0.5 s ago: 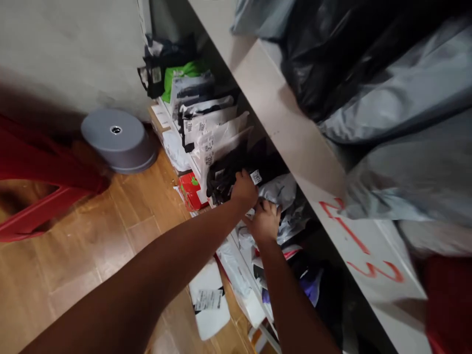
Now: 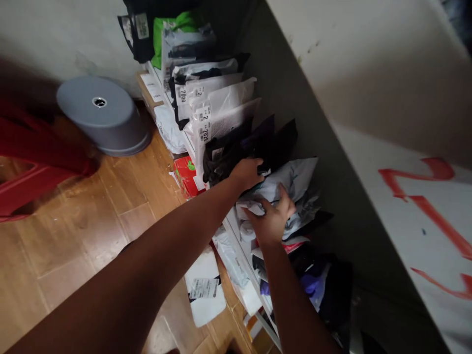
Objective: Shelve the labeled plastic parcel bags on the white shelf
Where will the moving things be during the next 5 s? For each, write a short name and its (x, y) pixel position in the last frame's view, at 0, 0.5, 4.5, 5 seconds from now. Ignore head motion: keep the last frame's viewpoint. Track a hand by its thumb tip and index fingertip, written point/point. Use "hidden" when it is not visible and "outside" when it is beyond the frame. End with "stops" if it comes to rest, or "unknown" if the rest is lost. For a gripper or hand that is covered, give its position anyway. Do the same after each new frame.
light gray plastic parcel bag: (284, 185) (277, 184) (368, 324) (368, 324)
black parcel bag with white label: (269, 157) (266, 153) (350, 279) (350, 279)
crumpled gray plastic parcel bag: (299, 218) (299, 218) hidden (281, 228)
purple plastic parcel bag: (311, 283) (311, 283) (316, 287) (343, 334)
left hand: (258, 175)/(260, 166) (247, 176)/(251, 171) unknown
right hand: (245, 204)/(253, 201) (246, 194)/(255, 190) (265, 259)/(268, 261) (253, 283)/(253, 272)

